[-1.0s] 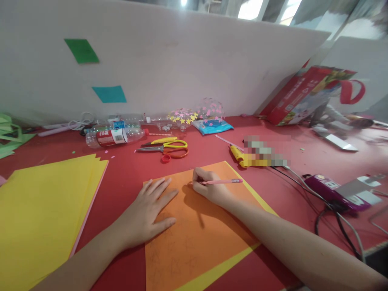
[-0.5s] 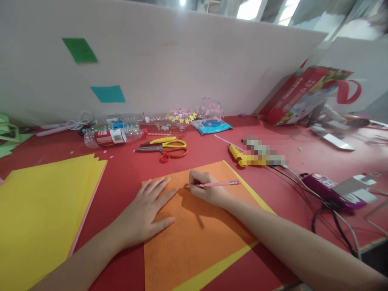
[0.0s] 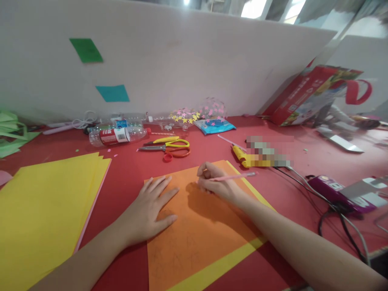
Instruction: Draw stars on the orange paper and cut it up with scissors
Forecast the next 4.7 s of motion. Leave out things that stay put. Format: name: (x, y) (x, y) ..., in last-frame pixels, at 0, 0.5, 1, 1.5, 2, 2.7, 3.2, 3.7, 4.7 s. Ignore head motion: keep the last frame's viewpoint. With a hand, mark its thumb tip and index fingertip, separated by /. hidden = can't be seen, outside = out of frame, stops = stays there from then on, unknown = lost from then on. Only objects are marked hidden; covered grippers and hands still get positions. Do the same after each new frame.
pink pencil: (226, 178) (216, 184) (217, 183) (218, 180) (219, 179) (216, 184) (218, 184) (221, 182) (219, 192)
right hand: (198, 181)/(200, 180) (196, 193)/(199, 192) (196, 189)/(200, 189) (197, 188)/(201, 188) (198, 190)/(203, 190) (194, 191)/(198, 191) (197, 190)/(200, 190) (199, 187)/(204, 188) (197, 197)/(200, 196)

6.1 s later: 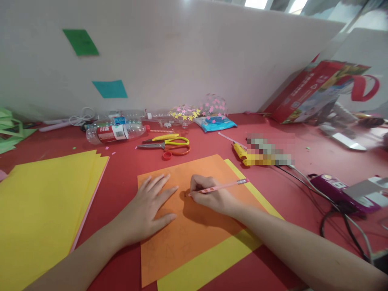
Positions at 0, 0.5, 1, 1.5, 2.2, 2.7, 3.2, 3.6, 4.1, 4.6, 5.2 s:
pink pencil: (217, 188) (217, 187) (218, 184) (217, 188) (217, 191) (221, 189) (222, 192) (221, 197) (220, 191) (217, 191) (215, 192)
right hand: (195, 195)/(197, 196) (196, 193)/(198, 192) (200, 196)/(202, 194) (196, 197)/(199, 196) (194, 197)/(196, 197) (198, 194)/(201, 193) (199, 198)/(201, 196) (197, 202)/(200, 201) (194, 197)/(199, 198) (196, 204)/(195, 203) (194, 203)/(196, 203)

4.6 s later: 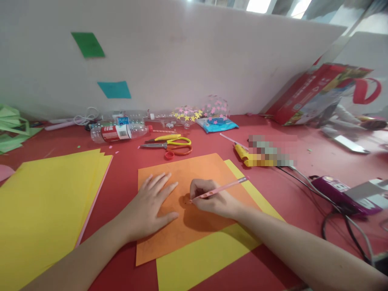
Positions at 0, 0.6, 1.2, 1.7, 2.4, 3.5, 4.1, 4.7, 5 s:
pink pencil: (218, 190) (217, 191) (219, 189) (219, 188) (218, 192) (222, 191) (221, 199) (219, 198) (220, 185)
orange paper sheet: (189, 202) (189, 202) (189, 202) (189, 202) (189, 202) (189, 202) (189, 202) (189, 202) (186, 194)
right hand: (197, 203)/(197, 202) (196, 202)/(198, 202) (197, 199)/(200, 198) (199, 202)/(203, 200) (195, 204)/(198, 202) (200, 199)/(203, 198) (197, 206)/(201, 206) (196, 206)/(200, 207) (194, 196)/(196, 196)

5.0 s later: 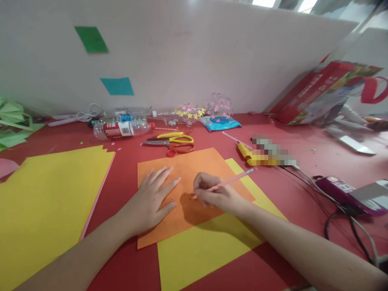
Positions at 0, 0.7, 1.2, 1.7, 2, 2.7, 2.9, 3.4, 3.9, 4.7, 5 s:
pink pencil: (223, 184) (221, 195) (220, 194) (222, 192) (223, 191) (220, 196) (219, 198) (222, 195) (226, 196) (224, 204) (227, 184)
right hand: (197, 193)/(199, 194) (197, 210)/(200, 208) (197, 200)/(199, 201) (200, 204)/(203, 202) (201, 206)/(205, 204) (196, 208)/(199, 207) (194, 208)/(197, 207) (198, 203)/(201, 202) (201, 202)/(203, 201) (199, 214)/(202, 212) (196, 191)/(200, 195)

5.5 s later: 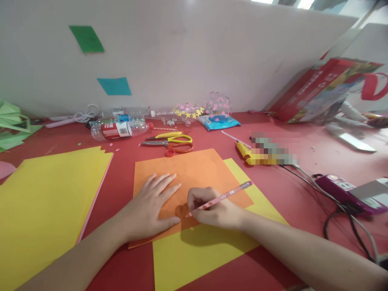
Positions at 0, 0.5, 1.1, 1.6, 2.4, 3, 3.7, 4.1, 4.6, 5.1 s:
pink pencil: (219, 199) (209, 188) (217, 194) (219, 203) (219, 201) (221, 200) (220, 199) (220, 199) (220, 202) (219, 210)
right hand: (196, 216)/(197, 214) (184, 200)/(190, 205) (196, 210)/(196, 209) (197, 218)/(199, 218) (196, 211)/(199, 211) (201, 216)/(204, 213) (200, 218)/(204, 214) (200, 218)/(205, 214) (198, 218)/(202, 216) (192, 218)/(197, 219)

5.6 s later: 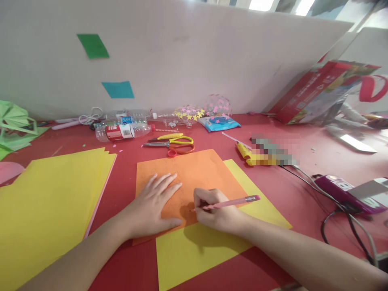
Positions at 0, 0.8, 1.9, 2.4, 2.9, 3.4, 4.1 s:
pink pencil: (224, 204) (225, 215) (206, 196) (227, 177) (224, 172) (220, 174) (218, 172)
orange paper sheet: (187, 191) (187, 191) (186, 193) (194, 213) (197, 227) stops
left hand: (183, 222)/(181, 185) (183, 222)/(181, 185) (161, 176)/(164, 164) (186, 201)/(185, 174) (185, 211)/(186, 185) (183, 211)/(187, 187) (181, 211)/(184, 182)
right hand: (204, 212)/(205, 210) (200, 223)/(204, 224) (191, 196)/(188, 181) (205, 168)/(200, 179) (203, 177)/(202, 174) (200, 178)/(201, 176) (200, 176)/(203, 177)

